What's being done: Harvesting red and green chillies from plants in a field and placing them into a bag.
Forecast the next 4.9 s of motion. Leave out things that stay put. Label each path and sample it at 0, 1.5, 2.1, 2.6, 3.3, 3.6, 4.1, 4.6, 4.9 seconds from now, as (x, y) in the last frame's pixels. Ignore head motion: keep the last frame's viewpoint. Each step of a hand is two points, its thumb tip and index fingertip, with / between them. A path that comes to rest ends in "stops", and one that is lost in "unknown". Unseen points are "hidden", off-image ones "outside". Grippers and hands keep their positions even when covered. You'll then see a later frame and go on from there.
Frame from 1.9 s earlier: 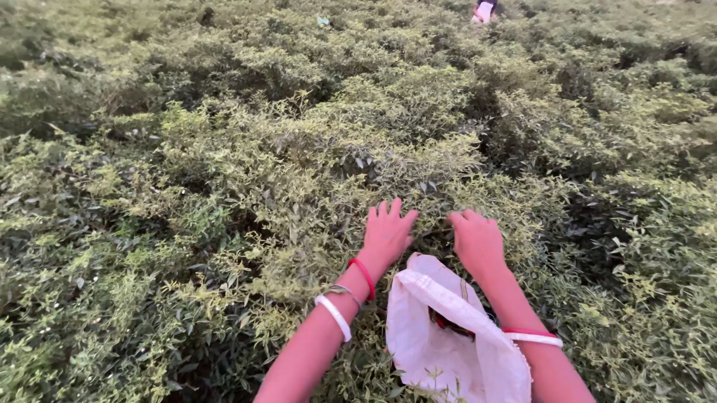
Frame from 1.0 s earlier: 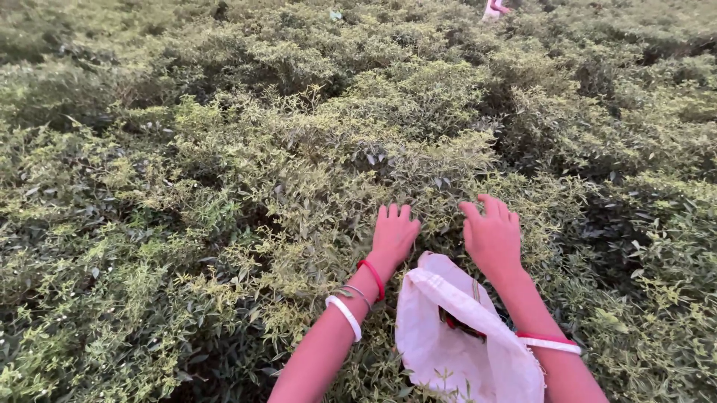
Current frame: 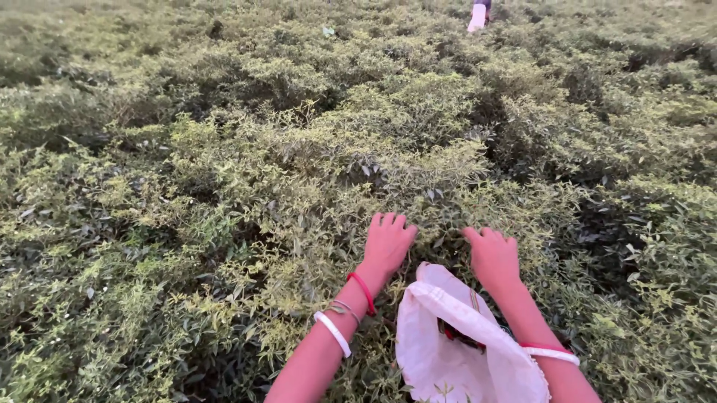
white woven sack: (468, 340) (465, 330) (459, 332) (455, 334) (451, 335) (455, 332) (464, 337) (464, 338) (462, 345)
left hand: (407, 237)/(409, 233) (409, 242)/(411, 238) (402, 248)/(407, 237) (397, 249)/(398, 243) (397, 249)/(396, 246) (412, 239)/(413, 232) (407, 245)/(410, 239) (406, 248)/(410, 242) (411, 239)/(413, 231)
right hand: (477, 246)/(466, 233) (480, 246)/(471, 238) (463, 250)/(461, 226) (448, 229)/(445, 213) (439, 232)/(433, 216) (444, 252)/(432, 239) (458, 244)/(457, 219) (459, 230)/(454, 220) (442, 255)/(433, 244)

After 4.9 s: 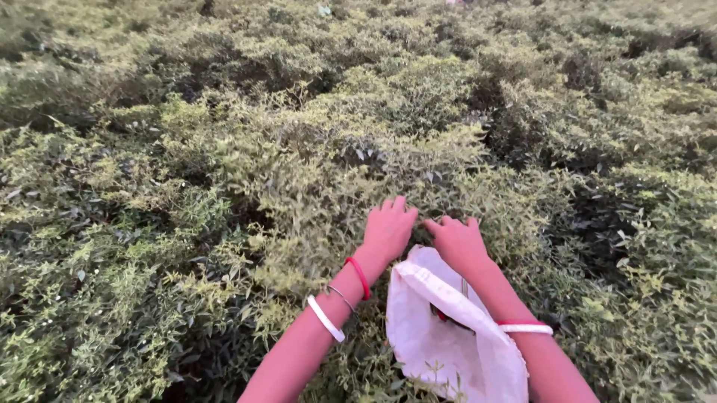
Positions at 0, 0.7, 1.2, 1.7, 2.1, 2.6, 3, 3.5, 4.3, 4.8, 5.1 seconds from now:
white woven sack: (455, 328) (458, 348) (458, 343) (456, 341) stops
left hand: (406, 223)/(409, 216) (418, 232)/(420, 225) (403, 233)/(404, 229) (390, 232)/(391, 229) (399, 228)/(404, 220) (399, 231)/(401, 225) (396, 232)/(408, 216) (401, 230)/(407, 221) (400, 228)/(406, 216) (387, 234)/(392, 229) (396, 226)/(405, 215)
right hand: (437, 239)/(429, 229) (428, 255)/(426, 241) (430, 253)/(420, 219) (433, 231)/(427, 219) (431, 246)/(428, 236) (428, 234)/(426, 212) (430, 241)/(429, 236) (430, 250)/(429, 227) (462, 235)/(456, 216) (457, 222)/(451, 204) (463, 239)/(459, 229)

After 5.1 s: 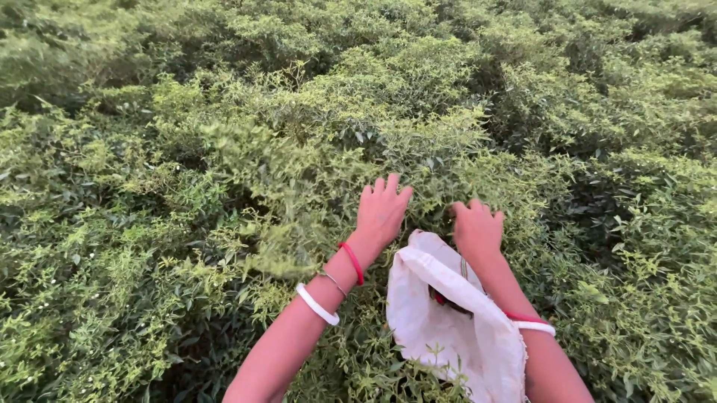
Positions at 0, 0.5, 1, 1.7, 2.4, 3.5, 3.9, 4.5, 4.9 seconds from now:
left hand: (394, 206)/(403, 195) (388, 210)/(390, 210) (387, 220)/(392, 212) (396, 223)/(399, 217) (396, 222)/(396, 218) (399, 215)/(400, 207) (400, 211)/(402, 204) (390, 216)/(393, 214) (399, 225)/(398, 220)
right hand: (461, 219)/(457, 210) (461, 210)/(462, 189) (458, 200)/(456, 186) (459, 199)/(455, 186) (467, 199)/(462, 181) (466, 205)/(459, 198) (467, 217)/(463, 201) (469, 216)/(464, 199) (476, 215)/(463, 199)

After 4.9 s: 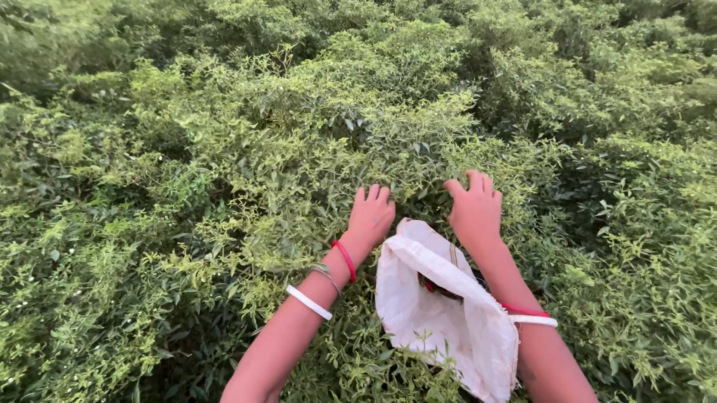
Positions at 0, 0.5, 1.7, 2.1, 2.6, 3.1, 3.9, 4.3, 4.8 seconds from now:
left hand: (386, 213)/(384, 209) (392, 213)/(396, 205) (388, 203)/(406, 175) (382, 214)/(384, 201) stops
right hand: (461, 202)/(449, 186) (452, 201)/(446, 181) (440, 200)/(433, 180) (440, 202)/(434, 184) (439, 204)/(433, 186) (438, 205)/(432, 195) stops

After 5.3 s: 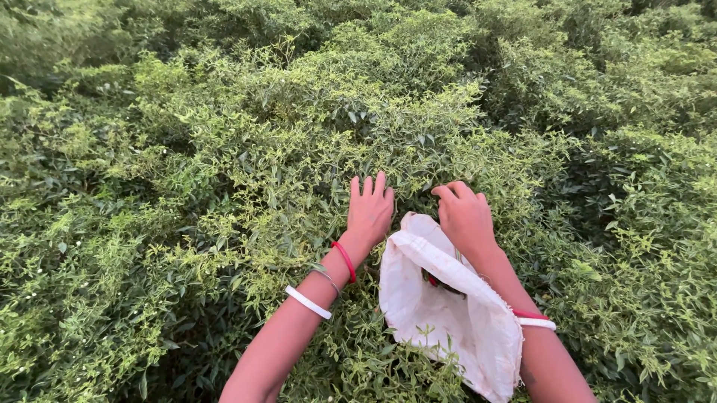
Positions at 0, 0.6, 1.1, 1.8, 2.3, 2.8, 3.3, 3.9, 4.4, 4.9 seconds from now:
left hand: (383, 210)/(383, 193) (383, 207)/(384, 192) (382, 208)/(383, 192) (383, 207)/(384, 192) (379, 208)/(383, 183) (378, 210)/(378, 186) (385, 208)/(399, 188) (386, 208)/(399, 191) (383, 213)/(383, 195) (385, 207)/(391, 183)
right hand: (442, 203)/(435, 193) (442, 204)/(435, 193) (442, 204)/(435, 194) (439, 216)/(431, 187) (432, 229)/(420, 205) (430, 230)/(417, 204) (420, 237)/(407, 213) (420, 238)/(406, 214) (432, 214)/(421, 196) (444, 206)/(435, 190)

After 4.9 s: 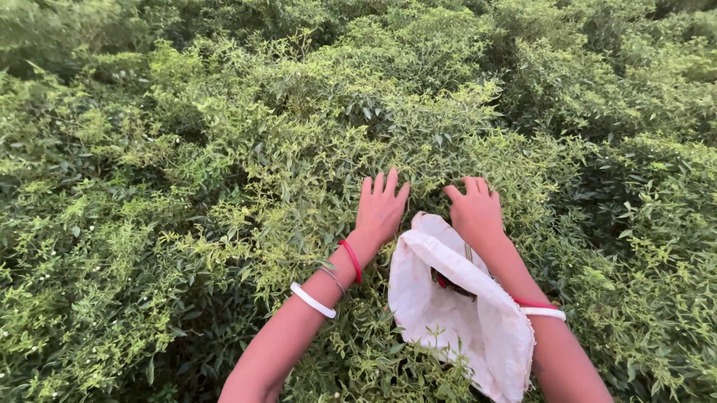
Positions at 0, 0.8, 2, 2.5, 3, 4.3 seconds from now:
white woven sack: (460, 302) (457, 301) (461, 300) (461, 298) (452, 293) (445, 269)
left hand: (396, 205)/(404, 182) (388, 210)/(393, 185) (398, 210)/(401, 202) (389, 210)/(387, 180) (375, 199)/(383, 184) (327, 235)/(330, 219)
right hand: (456, 207)/(448, 190) (469, 198)/(462, 190) (475, 188)/(471, 168) (478, 196)/(470, 186) (426, 172)/(424, 149) (446, 192)/(436, 180)

